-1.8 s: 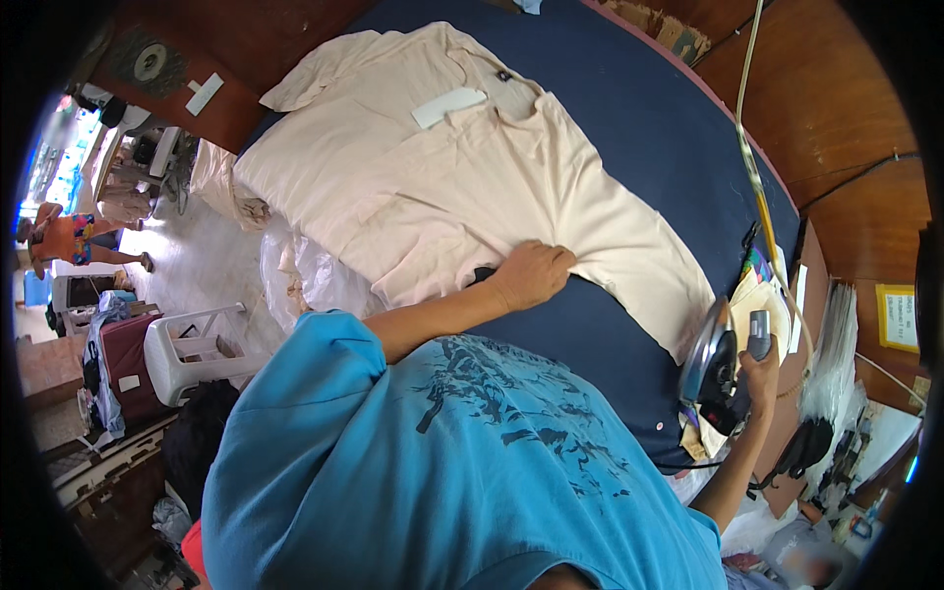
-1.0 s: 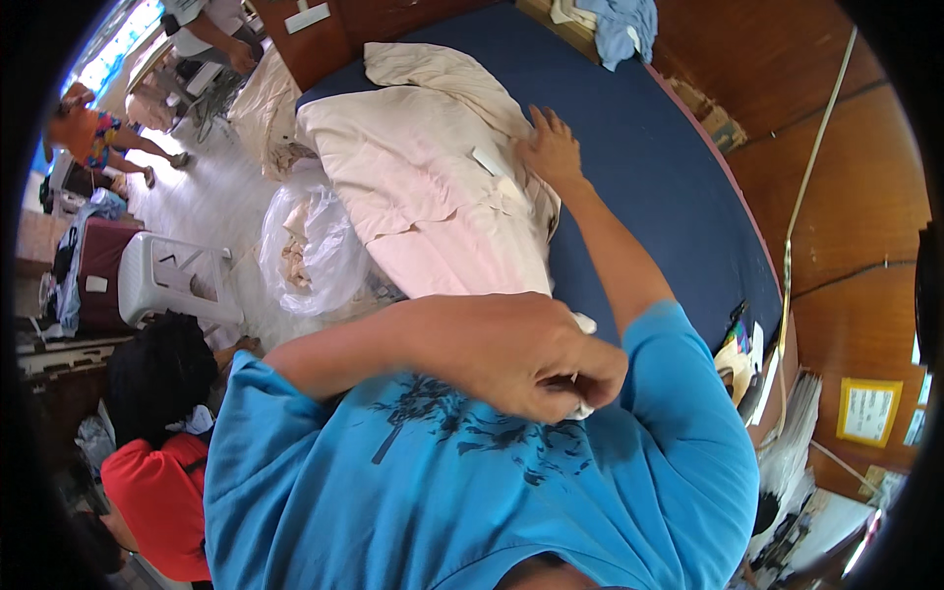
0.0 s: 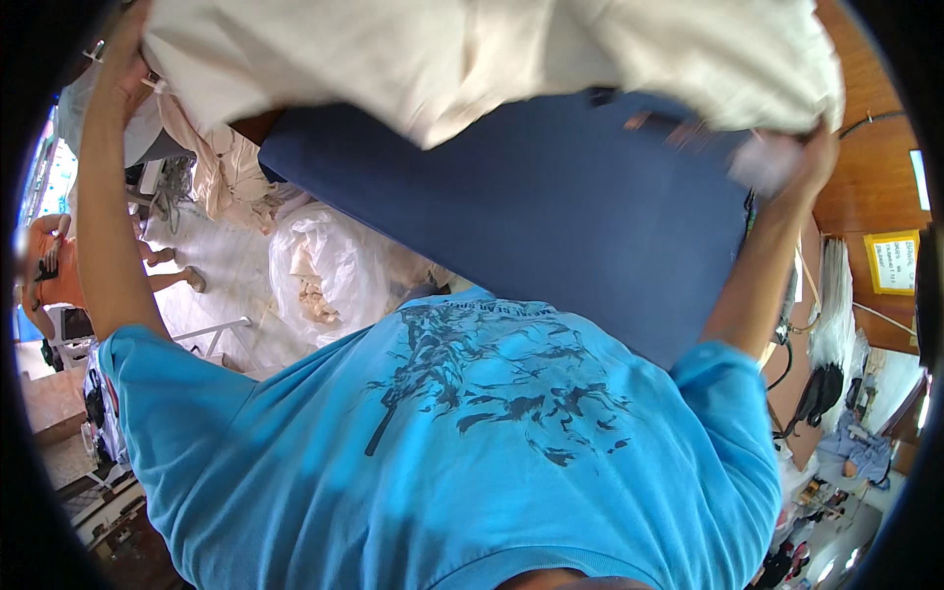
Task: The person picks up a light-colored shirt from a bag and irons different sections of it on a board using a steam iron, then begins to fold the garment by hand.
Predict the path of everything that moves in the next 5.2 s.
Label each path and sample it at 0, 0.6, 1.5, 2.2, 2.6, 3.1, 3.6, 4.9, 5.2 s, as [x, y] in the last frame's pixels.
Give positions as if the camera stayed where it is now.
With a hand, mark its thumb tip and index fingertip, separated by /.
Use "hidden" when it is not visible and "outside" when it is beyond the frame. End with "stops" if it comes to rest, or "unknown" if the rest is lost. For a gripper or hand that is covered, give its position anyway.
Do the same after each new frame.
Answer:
cream button-up shirt: [472, 52] [453, 165] [445, 155] [447, 163] [473, 153] [466, 150] [464, 136] [493, 153] [473, 150]
left hand: outside [430, 210]/[417, 182] [455, 237]/[403, 207] [493, 237]/[486, 202] [462, 195]/[455, 163] [551, 165]/[573, 146] [561, 143]/[563, 136] [553, 207]/[564, 193] [575, 171]/[584, 154]
right hand: [818, 99]/[804, 77] [635, 210]/[636, 196] [648, 80]/[652, 73] [660, 158]/[651, 135] [680, 169]/[678, 161] [671, 201]/[673, 199] [692, 193]/[696, 175] [702, 237]/[700, 239] [682, 243]/[686, 241]

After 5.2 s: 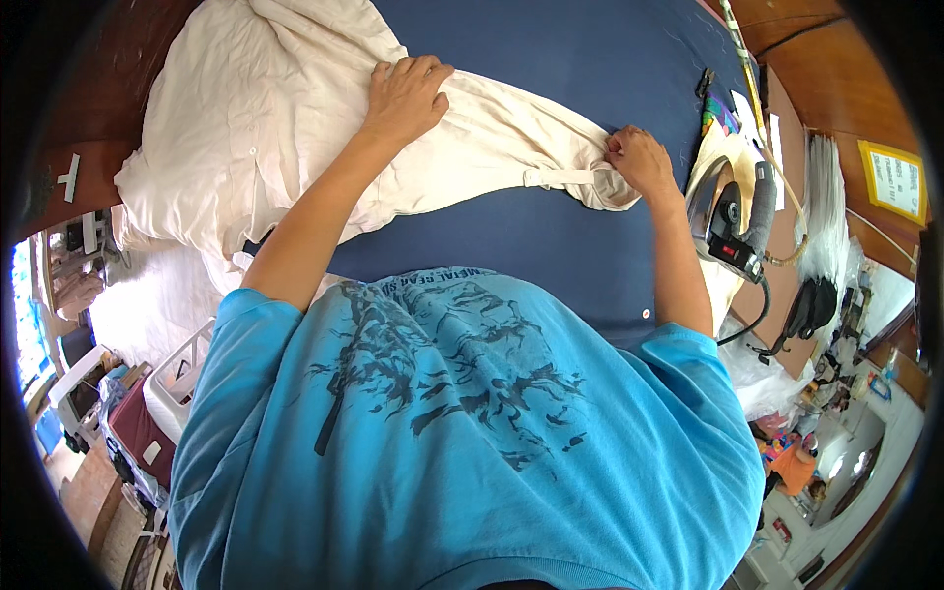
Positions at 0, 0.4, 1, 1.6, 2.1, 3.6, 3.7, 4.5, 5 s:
cream button-up shirt: [302, 118] [311, 119] [320, 131] [311, 124] [311, 126] [319, 148] [322, 151] [306, 148] [297, 158]
steam iron: [732, 221] [732, 221] [732, 221] [732, 221] [731, 219] [406, 132] [402, 155] [372, 194] [356, 237]
left hand: [436, 93]/[444, 68] [447, 91]/[453, 58] [468, 211]/[475, 202] [347, 212]/[348, 204] [475, 141]/[488, 102] [487, 182]/[491, 168] [498, 195]/[503, 180] [347, 187]/[337, 179] [336, 190]/[327, 188]
right hand: [610, 150]/[616, 146] [633, 119]/[632, 110] [567, 121]/[552, 101] [596, 117]/[587, 90] [750, 185]/[759, 190] [459, 57]/[493, 33] [456, 69]/[489, 43] [435, 99]/[446, 65] [394, 190]/[396, 151]

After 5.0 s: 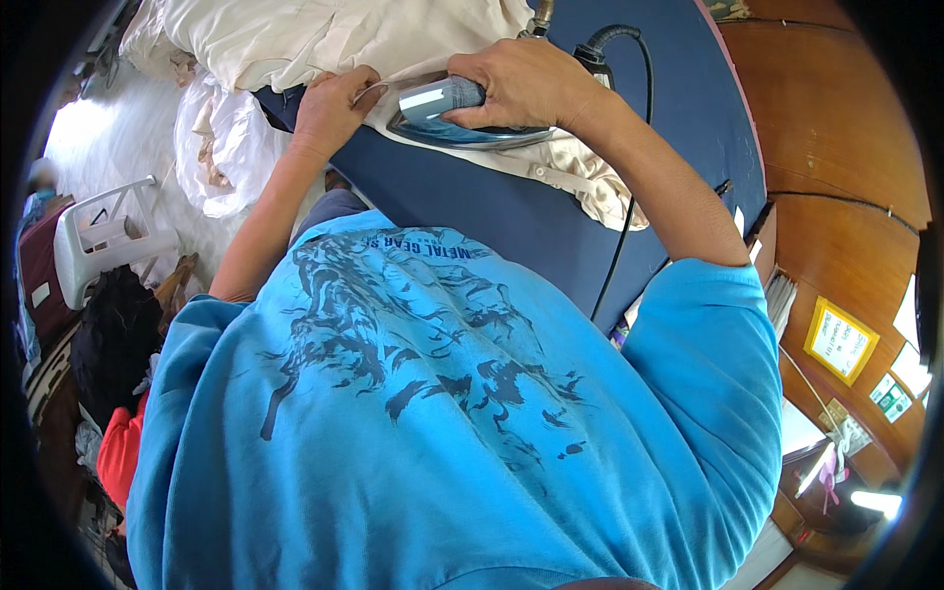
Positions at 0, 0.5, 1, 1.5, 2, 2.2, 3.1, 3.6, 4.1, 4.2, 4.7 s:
cream button-up shirt: [369, 37] [378, 25] [396, 50] [378, 32] [384, 30] [385, 22] [364, 7] [406, 34] [362, 24] [369, 26] [378, 8]
steam iron: [472, 115] [574, 102] [585, 59] [473, 104] [565, 64] [564, 128] [709, 199] [704, 276] hidden hidden hidden
left hand: [382, 89]/[373, 82] [432, 98]/[438, 69] [478, 170]/[496, 159] [381, 84]/[377, 69] [386, 84]/[381, 71] [384, 86]/[383, 72] [533, 172]/[546, 155] [252, 50]/[241, 55] [215, 35]/[201, 38] [213, 8]/[197, 19] outside
right hand: [458, 116]/[476, 86] [570, 96]/[596, 88] [585, 58]/[608, 57] [463, 135]/[473, 101] [581, 84]/[601, 73] [586, 175]/[587, 143] [723, 167]/[753, 156] [727, 253]/[754, 254] outside outside outside

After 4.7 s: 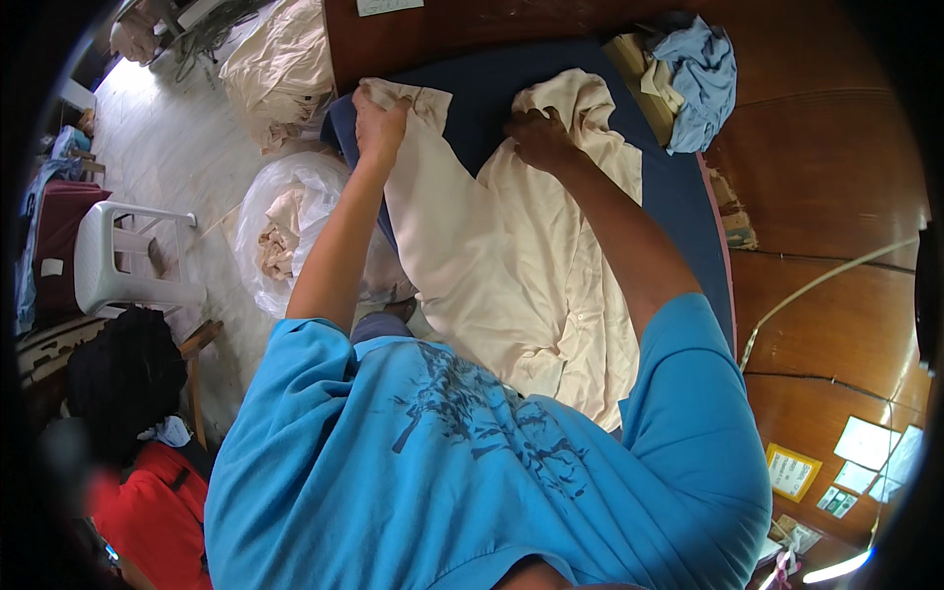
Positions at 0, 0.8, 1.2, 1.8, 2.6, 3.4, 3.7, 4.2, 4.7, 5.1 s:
cream button-up shirt: [524, 243] [558, 295] [582, 324] [588, 346] [603, 301] [571, 253] [583, 264] [565, 255] [558, 267] [567, 265]
left hand: [406, 101]/[377, 90] [514, 148]/[519, 121] [491, 292]/[487, 283] [475, 312]/[491, 289] [531, 302]/[565, 263] [566, 323]/[604, 288] [537, 281]/[557, 239] [443, 211]/[443, 204] [440, 210]/[434, 194] [511, 234]/[508, 204]
right hand: [523, 142]/[512, 134] [581, 188]/[559, 164] [511, 331]/[511, 306] [522, 328]/[516, 308] [532, 306]/[526, 290] [479, 258]/[467, 239] [492, 262]/[483, 248] [486, 254]/[481, 250] [501, 280]/[489, 255] [487, 264]/[482, 232]

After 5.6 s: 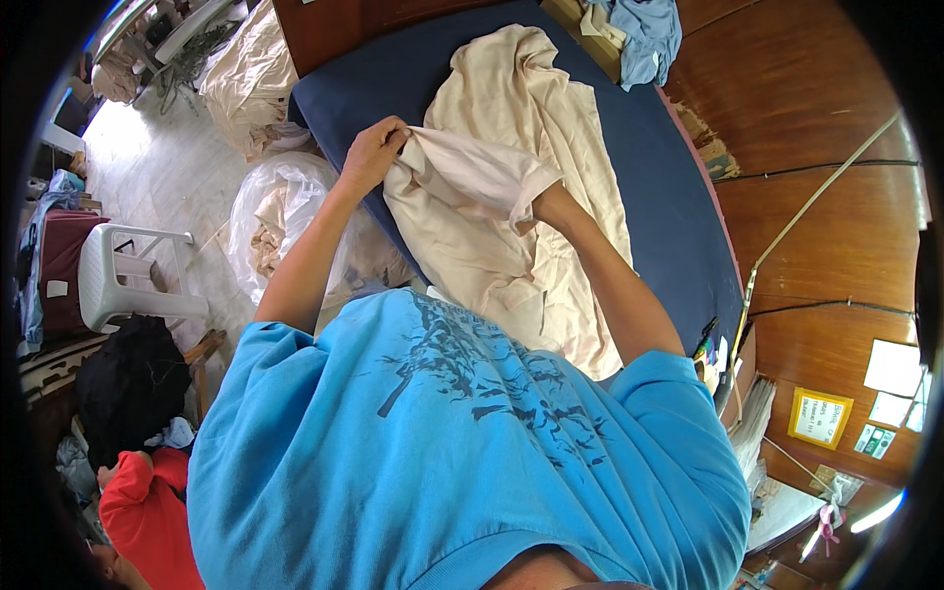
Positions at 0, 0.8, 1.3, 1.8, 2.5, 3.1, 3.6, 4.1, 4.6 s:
cream button-up shirt: [516, 192] [516, 229] [513, 217] [509, 224] [516, 220] [510, 231] [513, 232] [538, 202] [523, 242]
left hand: [408, 135]/[407, 134] [455, 143]/[445, 131] [443, 167]/[442, 144] [417, 154]/[416, 146] [449, 158]/[441, 151] [451, 159]/[452, 146] [448, 161]/[448, 148] [449, 166]/[446, 149] [401, 160]/[402, 155]
right hand: [499, 205]/[493, 179] [499, 161]/[495, 150] [544, 193]/[531, 173] [502, 207]/[506, 198] [496, 189]/[494, 175] [466, 155]/[467, 148] [478, 165]/[471, 157] [458, 161]/[460, 155] [533, 224]/[542, 201]

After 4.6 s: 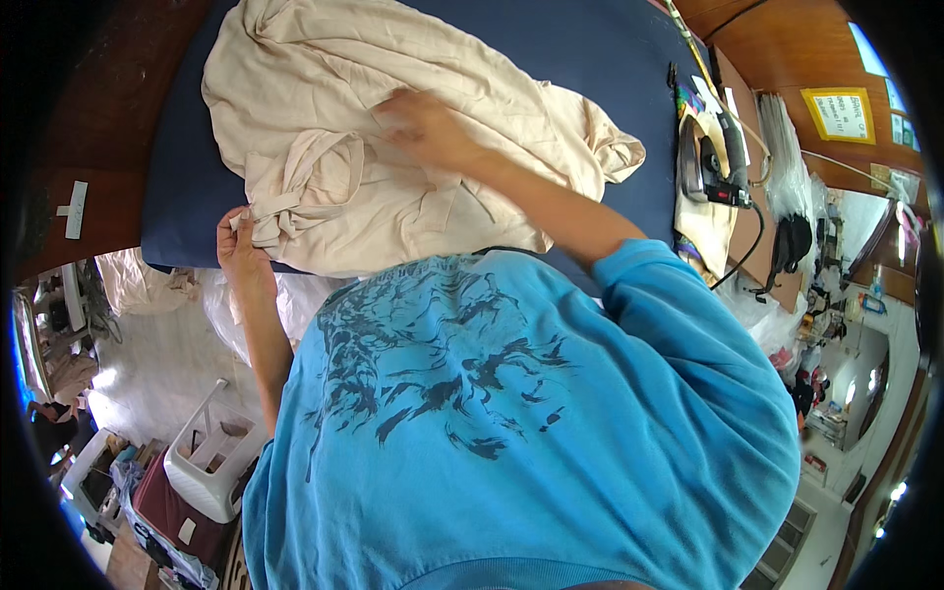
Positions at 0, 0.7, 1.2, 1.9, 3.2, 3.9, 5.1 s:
cream button-up shirt: [406, 155] [391, 155] [393, 156] [419, 130] [502, 183] [496, 155] [498, 159]
left hand: [244, 216]/[242, 211] [204, 230]/[204, 211] [235, 231]/[239, 206] [282, 184]/[293, 165] [559, 237]/[559, 240] [574, 229]/[571, 230] [575, 234]/[571, 235]
right hand: [392, 137]/[380, 111] [544, 191]/[545, 182] [594, 174]/[596, 162] [478, 206]/[479, 176] [586, 243]/[574, 240] [592, 236]/[585, 232] [584, 242]/[587, 235]

